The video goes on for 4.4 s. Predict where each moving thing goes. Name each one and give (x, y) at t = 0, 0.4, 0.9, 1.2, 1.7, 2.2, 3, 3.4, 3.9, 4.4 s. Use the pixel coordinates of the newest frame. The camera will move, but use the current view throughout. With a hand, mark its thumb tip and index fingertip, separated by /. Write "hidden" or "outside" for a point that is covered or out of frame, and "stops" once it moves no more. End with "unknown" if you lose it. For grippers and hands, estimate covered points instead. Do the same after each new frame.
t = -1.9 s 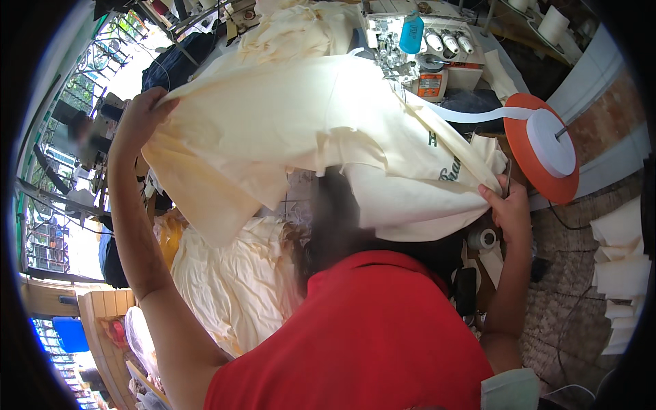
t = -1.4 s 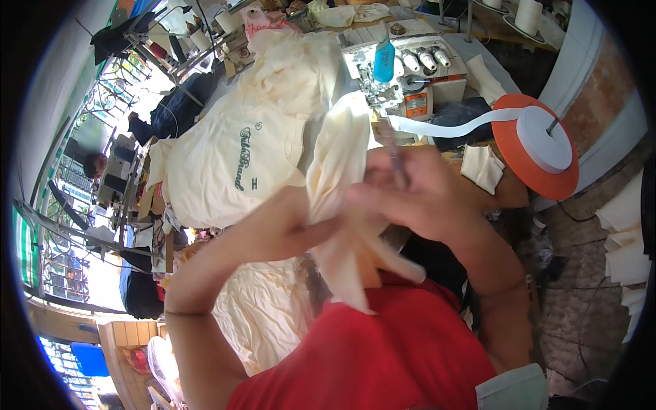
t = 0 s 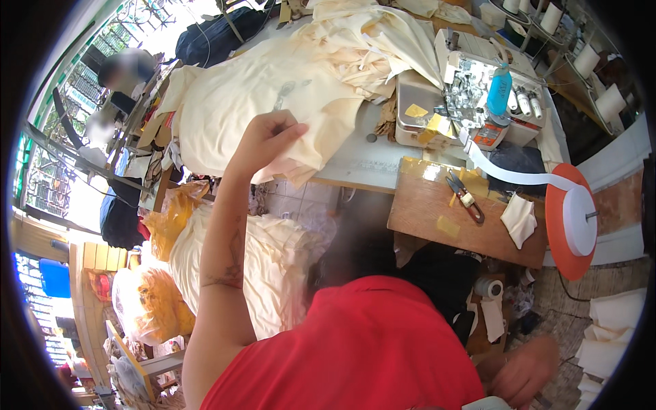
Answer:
cream shirt panel with green logo: (272, 111) (274, 111) (279, 103) (278, 188) (391, 239) (398, 207) (418, 184) (411, 183) (419, 190) (421, 193)
metal tweezers: hidden hidden hidden (381, 148) (417, 175) (460, 212) (459, 193) (458, 186) (470, 193) (462, 196)
left hand: (304, 133)/(297, 141) (274, 75)/(279, 79) (230, 100)/(233, 104) (302, 156)/(305, 137) (253, 241)/(255, 221) (410, 187)/(438, 131) (423, 104)/(417, 97) (429, 108)/(424, 99) (431, 132)/(433, 114) (428, 136)/(432, 117)
right hand: outside/(513, 409) outside (418, 192)/(382, 221) (358, 142)/(351, 158) (575, 245)/(572, 230) (433, 200)/(436, 188) (433, 193)/(440, 191) (439, 179)/(437, 182) (440, 189)/(436, 191) (434, 191)/(431, 195)

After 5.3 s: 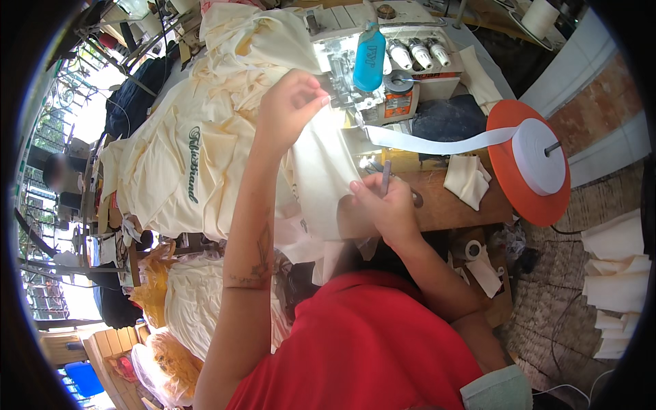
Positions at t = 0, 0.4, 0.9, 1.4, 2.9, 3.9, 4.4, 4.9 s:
cream shirt panel with green logo: (323, 190) (325, 192) (333, 208) (342, 212) (331, 200) (299, 194) stops
plain cream shirt panel: (207, 302) (207, 302) (207, 302) (207, 302) (207, 302) (229, 324) (211, 341) (271, 338)
metal tweezers: (385, 178) (386, 175) (389, 176) (407, 199) (399, 178) (425, 244) (335, 289) (549, 231)
left hand: (323, 99)/(315, 90) (325, 97)/(319, 90) (334, 126)/(332, 102) (352, 149)/(347, 119) (350, 128)/(339, 106) (216, 280)/(220, 283) (297, 312)/(297, 290) (188, 279)/(190, 275)
right hand: (353, 185)/(355, 191) (353, 178)/(353, 186) (358, 181)/(358, 187) (374, 203)/(374, 209) (372, 181)/(368, 187) (437, 215)/(406, 232) (314, 304)/(323, 300) (526, 193)/(524, 177)

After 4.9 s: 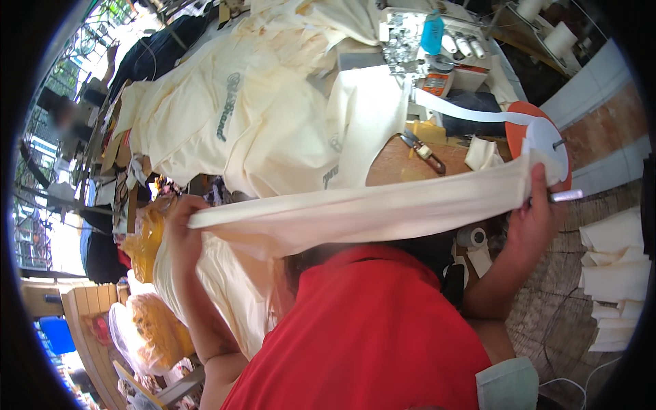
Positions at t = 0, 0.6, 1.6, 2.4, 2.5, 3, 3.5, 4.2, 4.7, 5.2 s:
plain cream shirt panel: (354, 213) (337, 131) (320, 96) (314, 88) (315, 86) (324, 83) (309, 96) (303, 101) stops
metal tweezers: (559, 197) (440, 118) (447, 93) (455, 102) (458, 98) (459, 97) (451, 96) (444, 93) (444, 89) (448, 87)
left hand: (199, 216)/(203, 210) (394, 117)/(389, 114) (378, 88)/(379, 78) (378, 80)/(377, 74) (377, 79)/(379, 72) (388, 81)/(389, 76) (375, 79)/(373, 76) (376, 71)/(369, 70) stops
right hand: (541, 160)/(538, 151) (404, 113)/(403, 114) (427, 82)/(428, 80) (437, 92)/(442, 88) (445, 92)/(451, 86) (444, 92)/(449, 90) (429, 85)/(432, 85) (420, 80)/(426, 78) (420, 78)/(427, 83) (424, 76)/(431, 83)

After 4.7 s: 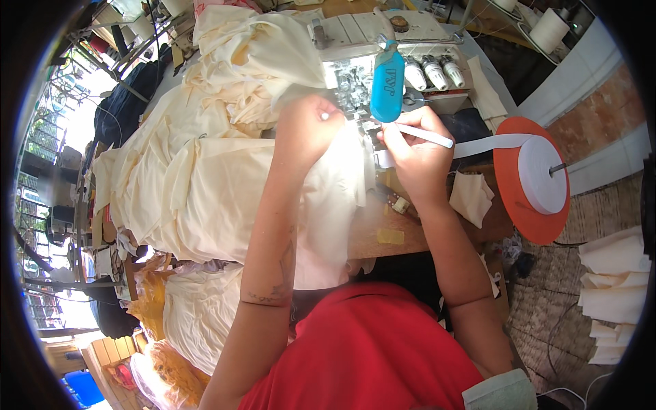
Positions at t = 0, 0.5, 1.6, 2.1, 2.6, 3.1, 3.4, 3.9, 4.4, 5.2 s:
plain cream shirt panel: (248, 197) (248, 199) (277, 205) (276, 197) (260, 193) (261, 187) (254, 188) (252, 184) (248, 183) (236, 183)
metal tweezers: (415, 132) (420, 130) (460, 218) (407, 173) (409, 179) (398, 175) (396, 167) (395, 151) (351, 201) hidden
left hand: (337, 117)/(330, 115) (336, 117)/(330, 114) (313, 155)/(300, 131) (143, 191)/(139, 181) (335, 160)/(330, 122) (340, 185)/(356, 163) (337, 167)/(351, 141) (343, 147)/(350, 126) (334, 145)/(348, 124) (331, 128)/(333, 114)
right hand: (385, 123)/(395, 128) (390, 121)/(399, 128) (438, 178)/(432, 169) (362, 185)/(366, 197) (367, 183)/(365, 185) (361, 181)/(357, 182) (359, 171)/(355, 176) (355, 147)/(355, 155) (359, 186)/(353, 145) (366, 205)/(363, 158)

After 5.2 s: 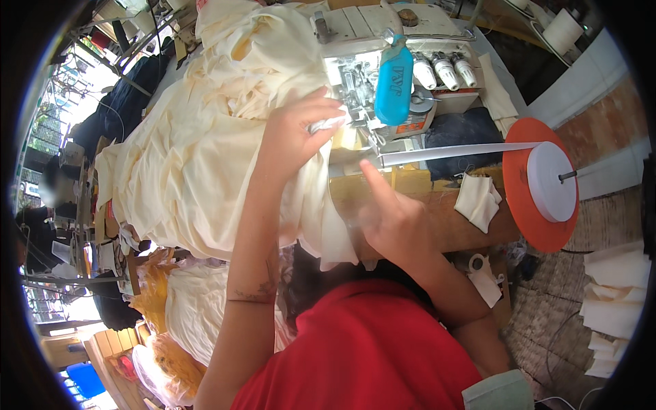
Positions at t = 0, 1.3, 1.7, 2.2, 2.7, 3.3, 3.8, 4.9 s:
cream shirt panel with green logo: hidden (332, 231) (316, 202) (331, 189) (329, 189) (325, 172) (326, 166) (334, 175)
plain cream shirt panel: (236, 182) (230, 215) (199, 212) (225, 200) (224, 194) (223, 184) (220, 184) (216, 188)
metal tweezers: hidden (412, 241) (432, 215) (402, 205) (414, 159) (401, 163) (400, 164) (413, 197)
left hand: (334, 125)/(337, 111) (311, 179)/(304, 173) (255, 167)/(253, 161) (339, 168)/(312, 177) (346, 142)/(326, 138) (338, 121)/(316, 123) (341, 110)/(326, 110) (314, 116)/(301, 117)
right hand: (369, 207)/(367, 159) (384, 237)/(387, 226) (395, 215)/(397, 216) (369, 196)/(365, 191) (369, 155)/(371, 159) (363, 166)/(366, 167) (367, 163)/(368, 171) (373, 200)/(373, 192)

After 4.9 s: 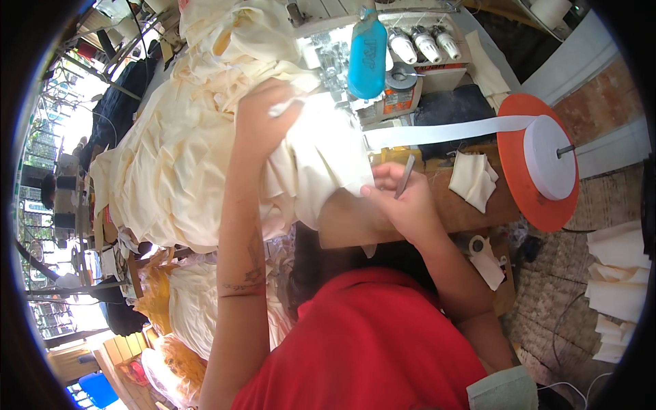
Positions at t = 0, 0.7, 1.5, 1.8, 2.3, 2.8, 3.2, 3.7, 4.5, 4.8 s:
cream shirt panel with green logo: (323, 159) (309, 184) (318, 161) (315, 166) (316, 163) (315, 163) (320, 164) (321, 164) stops
metal tweezers: (405, 177) (387, 169) (387, 158) (457, 174) (426, 114) (417, 108) (416, 118) (422, 119) (410, 119) (406, 116)
left hand: (299, 101)/(286, 103) (325, 143)/(322, 136) (323, 115)/(322, 98) (324, 114)/(321, 98) (331, 107)/(328, 99) (329, 106)/(328, 98) (326, 108)/(323, 99) (326, 107)/(322, 102) (323, 100)/(320, 96) (323, 95)/(318, 95)
right hand: (364, 183)/(364, 175) (345, 179)/(347, 170) (363, 156)/(349, 169) (466, 141)/(428, 166) (399, 112)/(400, 101) (397, 108)/(400, 98) (397, 116)/(398, 109) (393, 114)/(394, 108) (380, 112)/(387, 107) (377, 108)/(384, 105)

